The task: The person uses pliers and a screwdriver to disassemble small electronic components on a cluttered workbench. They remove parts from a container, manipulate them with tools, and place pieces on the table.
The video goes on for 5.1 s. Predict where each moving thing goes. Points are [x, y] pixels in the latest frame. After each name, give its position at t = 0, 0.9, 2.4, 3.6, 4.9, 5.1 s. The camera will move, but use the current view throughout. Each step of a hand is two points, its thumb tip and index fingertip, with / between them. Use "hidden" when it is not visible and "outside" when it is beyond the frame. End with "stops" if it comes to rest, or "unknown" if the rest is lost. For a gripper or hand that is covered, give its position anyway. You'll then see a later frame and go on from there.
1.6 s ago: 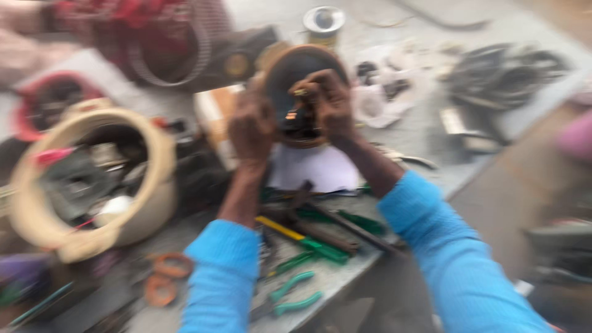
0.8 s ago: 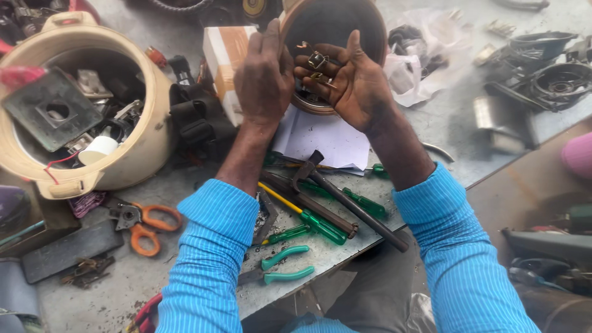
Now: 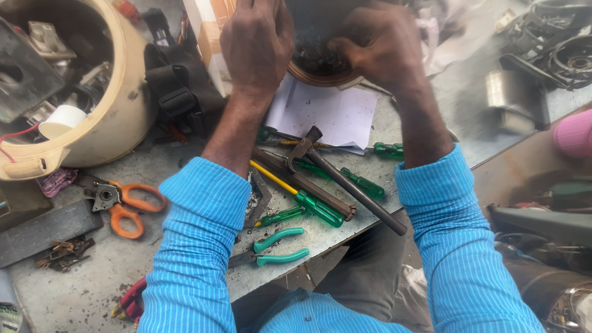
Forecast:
left hand: [281, 2]/[277, 5] [284, 4]/[275, 23] [278, 2]/outside [279, 1]/outside [281, 2]/[275, 2] [280, 1]/[275, 0]
right hand: [333, 39]/[340, 33] [374, 3]/[370, 20] outside [375, 7]/[380, 5] [361, 16]/[363, 11] [362, 21]/[368, 8]

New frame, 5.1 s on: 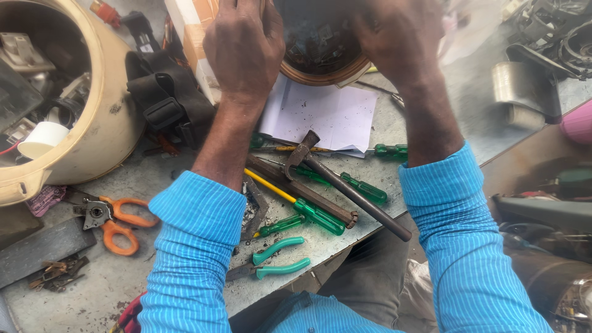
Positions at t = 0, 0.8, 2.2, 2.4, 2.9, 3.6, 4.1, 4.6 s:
round brown-rimmed container: [324, 32] [324, 27] [327, 30] [327, 28] [335, 28] [334, 29] [335, 30] [318, 12]
left hand: outside [271, 1]/[263, 2] outside/[260, 15] outside/[260, 3] outside outside outside [252, 8]/outside
right hand: [358, 16]/[364, 1] [318, 49]/[302, 48] unknown

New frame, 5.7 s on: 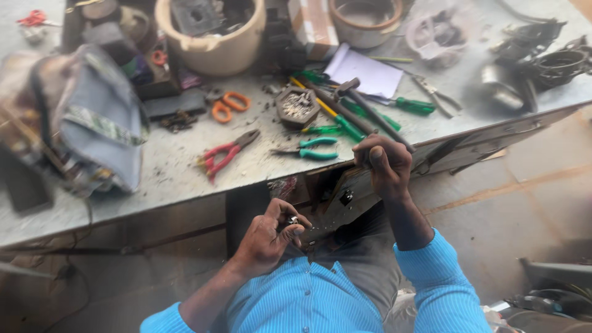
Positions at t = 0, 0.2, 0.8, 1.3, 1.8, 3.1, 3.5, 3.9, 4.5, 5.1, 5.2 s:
small metal and white switch component: [292, 221] [275, 242] [258, 251] [253, 216] [265, 194] [257, 183] [253, 175] [259, 173] [266, 172] [277, 167] [274, 172]
left hand: [302, 226]/[293, 217] [279, 250]/[281, 239] [257, 249]/[266, 241] [250, 219]/[254, 205] [266, 200]/[264, 188] [254, 187]/[255, 176] [248, 178]/[252, 170] [259, 176]/[253, 175] [275, 178]/[267, 165] [278, 171]/[280, 159] [276, 174]/[278, 164]
right hand: [378, 149]/[356, 148] [364, 151]/[339, 149] [246, 143]/[254, 138] [294, 127]/[287, 122] [306, 146]/[306, 139] [290, 156]/[292, 149] [284, 159]/[285, 153] [284, 156]/[287, 150] [285, 159]/[288, 154] stops

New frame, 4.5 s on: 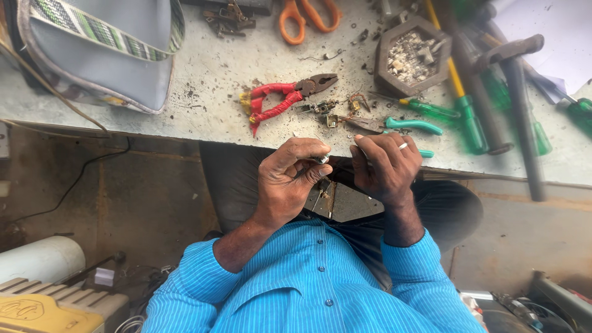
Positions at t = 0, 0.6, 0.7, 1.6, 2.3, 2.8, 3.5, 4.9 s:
small metal and white switch component: [321, 160] [337, 162] [331, 163] [327, 138] [308, 117] [308, 122] [293, 133] [305, 133]
left hand: [329, 170]/[325, 152] [337, 170]/[345, 151] [333, 169]/[340, 152] [323, 145]/[324, 133] [307, 130]/[301, 113] [309, 132]/[303, 116] [299, 140]/[292, 118] [305, 144]/[297, 129]
right hand: [351, 141]/[358, 140] [350, 144]/[357, 137] [349, 142]/[357, 137] [336, 139]/[337, 130] [462, 113]/[474, 108] [438, 123]/[456, 119] [394, 148]/[409, 140] [436, 116]/[446, 110]

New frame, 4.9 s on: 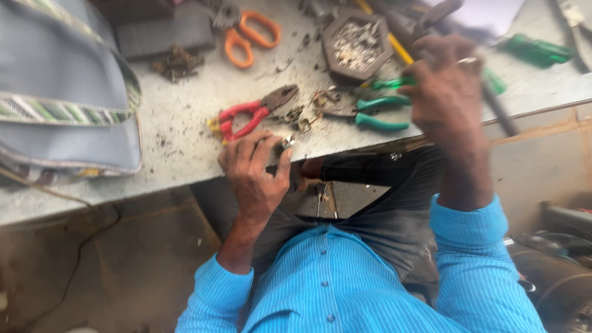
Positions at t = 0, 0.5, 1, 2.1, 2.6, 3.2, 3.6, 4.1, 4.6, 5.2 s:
small green screwdriver: [388, 84] [367, 124] [319, 130] [289, 122] [276, 125] [274, 128] [279, 127] [288, 130] outside [406, 5]
left hand: [291, 152]/[279, 140] [292, 152]/[281, 136] [298, 149]/[296, 126] [298, 150]/[291, 134] [291, 141]/[287, 140] [295, 142]/[294, 134] [295, 139]/[294, 132] [294, 141]/[290, 132] stops
right hand: [401, 87]/[408, 79] [378, 128]/[399, 103] [316, 134]/[332, 114] [281, 135]/[290, 108] [271, 142]/[275, 109] [453, 60]/[472, 35] [437, 63]/[456, 40] [289, 143]/[272, 107] [439, 3]/outside [515, 29]/[521, 9]

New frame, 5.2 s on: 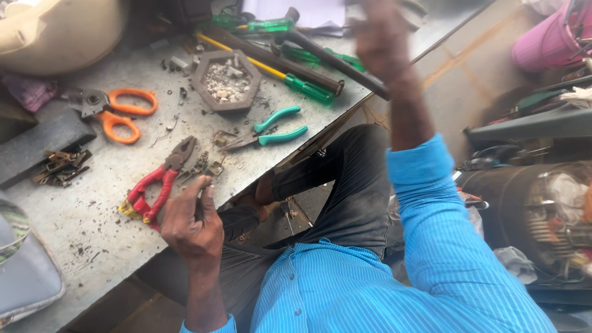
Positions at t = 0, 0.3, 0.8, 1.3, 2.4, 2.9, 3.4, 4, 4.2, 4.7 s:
large green-handled screwdriver: [347, 61] [347, 61] [347, 61] [348, 61] [190, 179] [180, 187] [156, 185] [152, 182] [165, 168] [164, 168]
large green-handled screwdriver: [372, 31] [373, 31] [359, 55] [349, 65] stops
right hand: [351, 18]/[347, 2] [390, 37]/[385, 21] [377, 56]/[376, 49] [358, 67]/[359, 52] [234, 142]/[239, 117] [220, 157]/[219, 131] [169, 177]/[156, 154] [175, 175]/[140, 155] [204, 100]/[208, 96] [307, 79]/[307, 53]

